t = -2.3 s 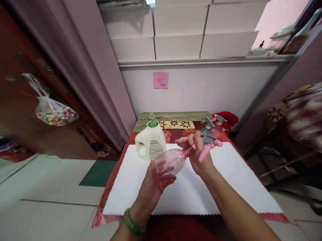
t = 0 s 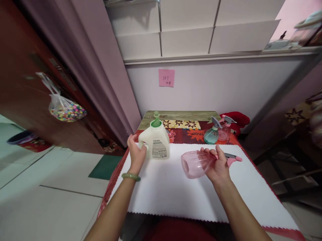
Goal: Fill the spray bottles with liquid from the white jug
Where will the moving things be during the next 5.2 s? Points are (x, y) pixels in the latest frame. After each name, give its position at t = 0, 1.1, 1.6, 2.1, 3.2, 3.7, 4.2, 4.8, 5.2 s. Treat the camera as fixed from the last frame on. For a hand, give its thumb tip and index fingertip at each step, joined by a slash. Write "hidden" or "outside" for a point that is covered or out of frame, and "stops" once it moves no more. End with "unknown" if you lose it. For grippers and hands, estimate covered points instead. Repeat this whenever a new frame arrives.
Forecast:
pink spray bottle: (198, 163) hidden (155, 131) stops
white jug with green spout: (156, 142) (141, 164) (142, 162) (144, 156) (145, 160) stops
teal spray bottle: (211, 136) (211, 136) (211, 136) (210, 135) (196, 190) (182, 191) (181, 196) (175, 190) (166, 188)
gray spray head with green trigger: (216, 123) (216, 123) (216, 123) (216, 122) (224, 164) (209, 165) (204, 166) (260, 168) (242, 157)
left hand: (148, 144)/(140, 136) (130, 164)/(130, 162) (132, 162)/(133, 162) (135, 159)/(132, 156) (179, 183)/(193, 172) (173, 198)/(178, 172) (176, 201)/(181, 176) (161, 181)/(180, 181) (152, 181)/(169, 178)

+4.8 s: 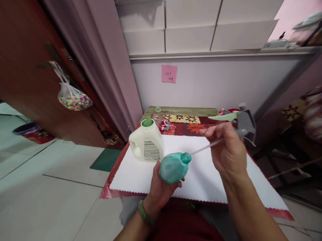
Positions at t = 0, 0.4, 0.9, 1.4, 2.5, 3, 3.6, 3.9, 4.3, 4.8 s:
teal spray bottle: (174, 167) (165, 165) (117, 139) (124, 125) (125, 114) (125, 113) (131, 109) (134, 107) (138, 105) (134, 107)
gray spray head with green trigger: (243, 124) (232, 129) (244, 143) hidden (243, 146) stops
left hand: (161, 159)/(178, 161) (153, 159)/(168, 159) (100, 136)/(118, 132) (112, 116)/(121, 122) (125, 99)/(125, 112) (126, 97)/(127, 110) (138, 96)/(132, 102) (142, 97)/(133, 97) (146, 100)/(139, 97) (141, 99)/(133, 97)
right hand: (227, 122)/(219, 137) (238, 123)/(224, 138) (240, 137)/(234, 148) unknown

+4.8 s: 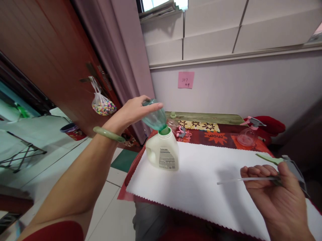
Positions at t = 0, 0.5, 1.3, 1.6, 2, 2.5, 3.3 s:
teal spray bottle: (154, 115) (136, 146) (178, 166) (192, 173) (200, 178) (201, 184) (199, 171)
gray spray head with green trigger: (292, 170) (287, 169) (256, 148) (227, 152) (232, 154) (228, 161) (237, 158)
left hand: (161, 107)/(153, 105) (123, 144)/(138, 139) unknown
right hand: (277, 163)/(277, 177) (277, 158)/(270, 171) (245, 145)/(234, 156) (217, 152)/(207, 157) (222, 159)/(207, 156) (212, 168)/(205, 166) (220, 156)/(214, 159)

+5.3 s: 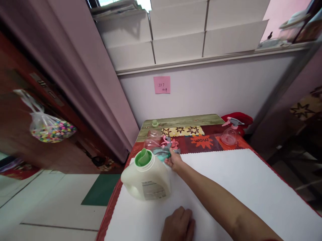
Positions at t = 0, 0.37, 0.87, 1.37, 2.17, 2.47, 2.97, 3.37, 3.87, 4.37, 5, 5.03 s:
teal spray bottle: (161, 155) (156, 150) (160, 151) stops
pink spray bottle: (229, 137) (229, 137) (229, 137) (225, 152) (210, 208) (210, 217) (204, 214) (209, 230) (211, 209) (211, 212) (187, 202) (187, 202)
gray spray head with pink trigger: (234, 123) (234, 123) (234, 123) (235, 134) (240, 185) (246, 193) (273, 203) (293, 217) (284, 191) (281, 188) outside outside
left hand: (187, 220)/(191, 218) (188, 218)/(191, 216) (187, 216)/(190, 212) unknown
right hand: (170, 147)/(169, 152) (165, 146)/(165, 150) (188, 148)/(192, 149) unknown

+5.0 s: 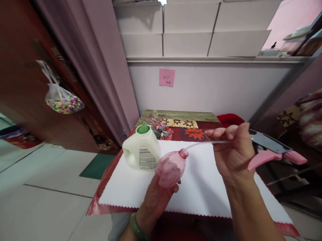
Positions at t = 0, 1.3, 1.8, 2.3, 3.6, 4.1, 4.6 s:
pink spray bottle: (171, 168) (116, 133) (119, 125) (120, 120) (129, 112) (131, 110) (127, 113)
gray spray head with pink trigger: (272, 146) hidden hidden (254, 164) (257, 164) stops
left hand: (160, 169)/(172, 163) (100, 126)/(113, 127) (105, 115)/(114, 124) (116, 110)/(117, 112) (137, 109)/(128, 97) (141, 110)/(132, 96) (132, 110)/(124, 97)

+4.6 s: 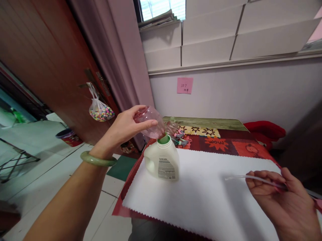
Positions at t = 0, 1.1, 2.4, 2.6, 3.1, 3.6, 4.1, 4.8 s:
pink spray bottle: (151, 123) (194, 184) (223, 205) (225, 205) (217, 197) (218, 193) (219, 188) (215, 187)
gray spray head with pink trigger: (316, 198) outside (275, 183) (277, 182) (260, 176) (251, 172) (261, 174) (255, 175)
left hand: (157, 121)/(149, 108) (181, 176)/(188, 173) (199, 182)/(226, 215) (201, 182)/(227, 225) (202, 182)/(209, 196) (224, 213)/(204, 191) (219, 193)/(211, 186) (204, 178)/(210, 186)
right hand: (275, 173)/(283, 179) (305, 153)/(288, 174) (245, 181)/(225, 181) (244, 182)/(224, 179) (233, 169)/(218, 173) (232, 156)/(227, 170) (239, 159)/(234, 172) (231, 160)/(228, 174)

